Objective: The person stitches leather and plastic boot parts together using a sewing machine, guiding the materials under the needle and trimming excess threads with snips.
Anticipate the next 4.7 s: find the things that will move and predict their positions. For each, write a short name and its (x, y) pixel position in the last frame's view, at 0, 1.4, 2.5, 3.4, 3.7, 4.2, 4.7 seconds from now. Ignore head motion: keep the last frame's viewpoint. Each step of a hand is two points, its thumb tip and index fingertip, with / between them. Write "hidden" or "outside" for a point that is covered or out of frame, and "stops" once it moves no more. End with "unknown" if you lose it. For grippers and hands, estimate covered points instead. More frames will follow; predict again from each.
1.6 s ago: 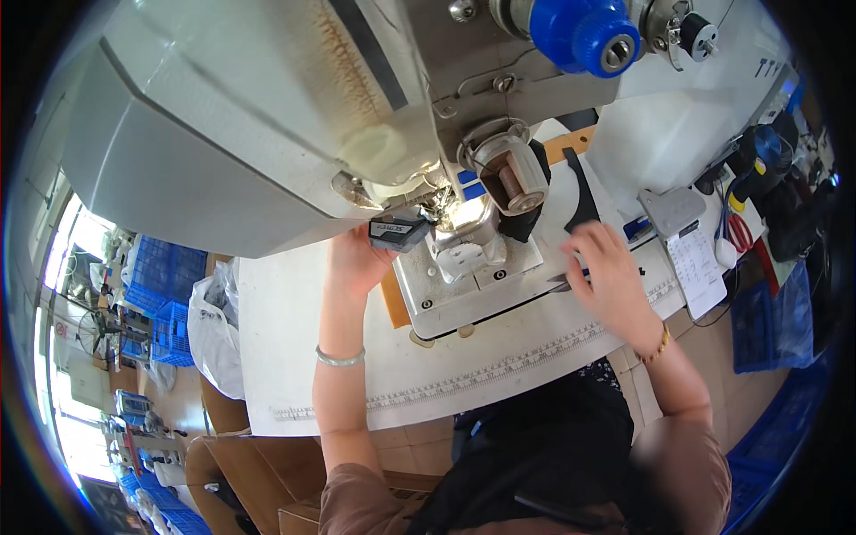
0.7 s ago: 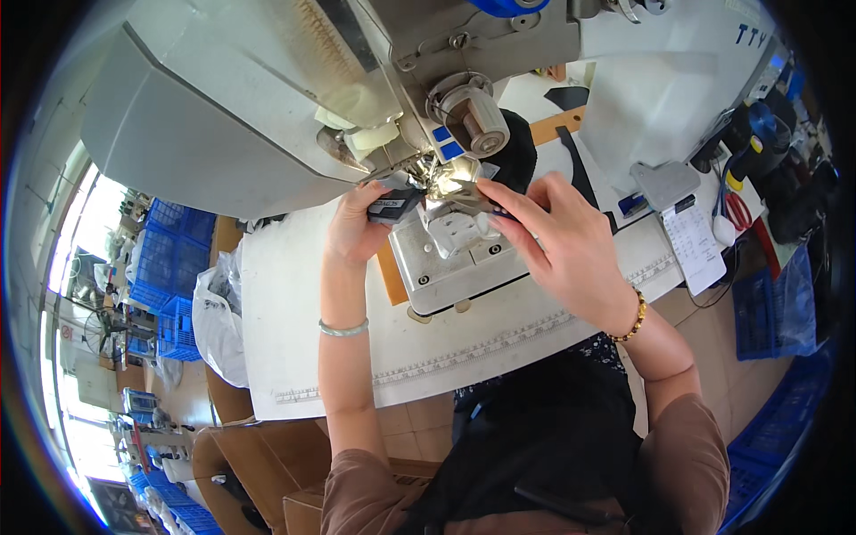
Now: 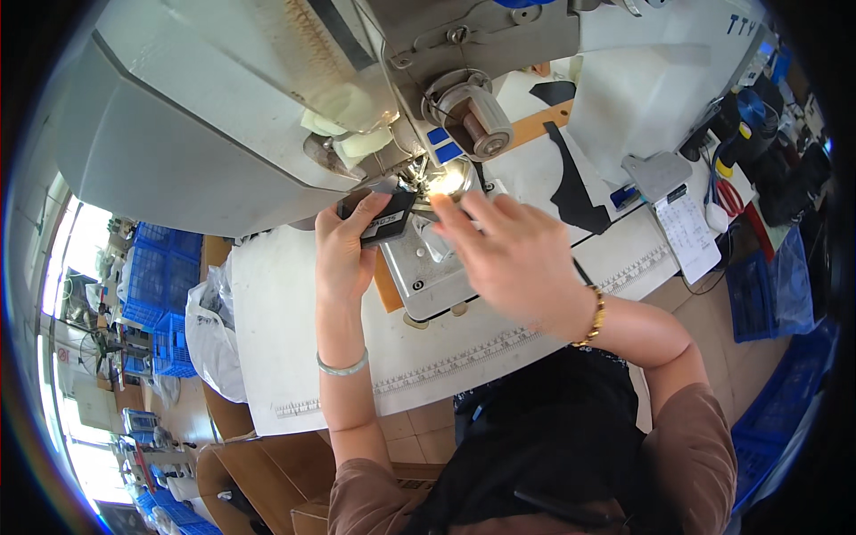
brown and black leather boot upper: (381, 214) (383, 214) (387, 208) (380, 214) (322, 280) (334, 270) (317, 272)
blue-handled thread snips: (441, 214) (462, 204) (467, 270) (490, 213) (484, 205) (451, 201) (475, 199)
left hand: (378, 195)/(386, 195) (378, 192)/(385, 194) (374, 192)/(387, 182) (388, 200)/(394, 198) (399, 223)/(395, 215) (371, 237)/(382, 216) (413, 229)/(402, 213)
right hand: (447, 234)/(443, 203) (462, 214)/(464, 191) (455, 269)/(455, 241) (471, 239)/(477, 197) (484, 218)/(485, 186) (477, 232)/(472, 202) (479, 237)/(476, 194)

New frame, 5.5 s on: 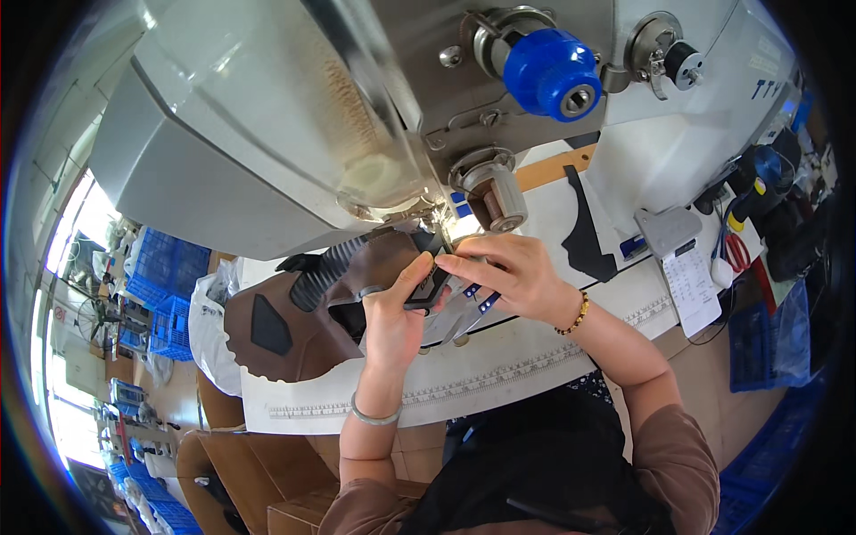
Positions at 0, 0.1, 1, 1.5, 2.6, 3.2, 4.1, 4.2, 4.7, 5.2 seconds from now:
brown and black leather boot upper: (328, 297) (327, 299) (318, 297) (311, 289) (365, 343) (379, 370) (373, 364) (370, 360) (354, 355) (370, 371)
blue-handled thread snips: (479, 305) (482, 304) (482, 295) (490, 313) (557, 304) stops
left hand: (415, 261)/(421, 257) (409, 263)/(426, 256) (412, 249)/(424, 241) (407, 236)/(417, 231) (472, 469)/(494, 456) (394, 273)/(371, 231) (400, 242)/(394, 234) (403, 240)/(397, 216) (399, 230)/(393, 206) (392, 230)/(392, 213)
right hand: (468, 283)/(445, 261) (471, 285)/(449, 264) (481, 277)/(448, 256) (484, 287)/(461, 264) (409, 282)/(431, 330) (428, 285)/(423, 337) (415, 274)/(413, 302) (412, 270)/(412, 297) (401, 258)/(404, 287) (398, 271)/(409, 298)

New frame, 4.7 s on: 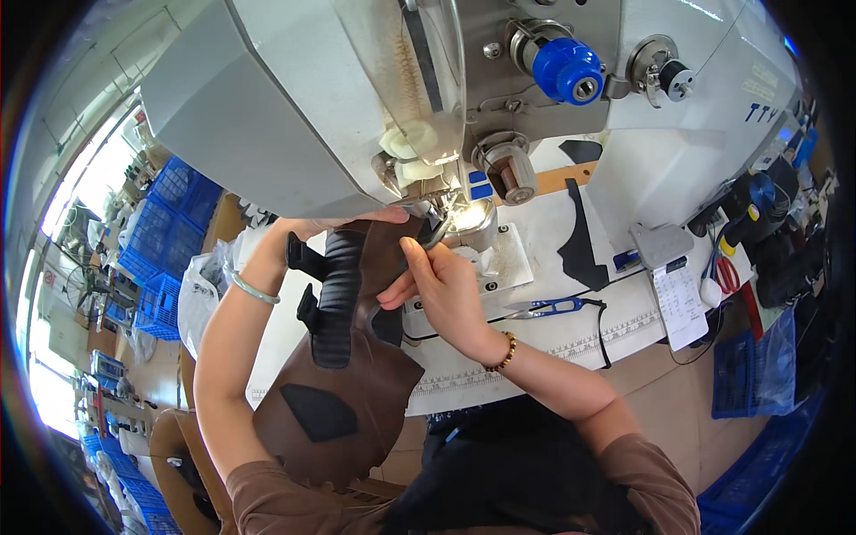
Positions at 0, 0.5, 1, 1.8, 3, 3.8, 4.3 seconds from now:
brown and black leather boot upper: (350, 334) (364, 353) (465, 387) (463, 369) (540, 323) (532, 308) (518, 332)
left hand: (408, 216)/(404, 195) (400, 217)/(401, 203) (419, 235)/(424, 215) (402, 225)/(408, 204) (424, 243)/(436, 237) (415, 230)/(419, 231) (531, 348)/(394, 289)
right hand: (406, 244)/(406, 274) (401, 257)/(409, 285) (446, 345)/(473, 333) (450, 337)/(473, 326) (538, 297)/(549, 286) (532, 268)/(539, 269) (511, 280)/(518, 289)

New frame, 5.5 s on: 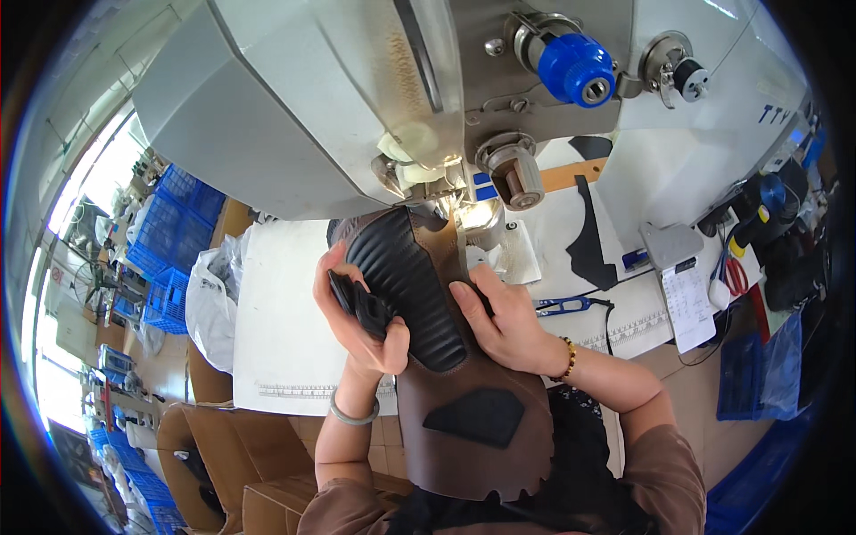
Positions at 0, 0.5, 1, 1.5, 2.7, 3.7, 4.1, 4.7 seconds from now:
brown and black leather boot upper: (444, 341) (472, 332) (484, 330) (437, 333) (403, 311) (358, 276) (348, 272) (347, 246)
left hand: (390, 322)/(324, 246) (401, 305)/(336, 237) (414, 300)/(342, 245) (371, 280)/(328, 228) (346, 222)/(344, 196) (456, 280)/(459, 242) (451, 276)/(460, 238) (428, 244)/(439, 228)
right hand: (454, 295)/(469, 292) (466, 269)/(486, 266) (478, 265)/(484, 265) (475, 287)/(485, 284) (478, 262)/(488, 263) (513, 176)/(499, 194) (480, 172)/(474, 181) (506, 175)/(494, 179)

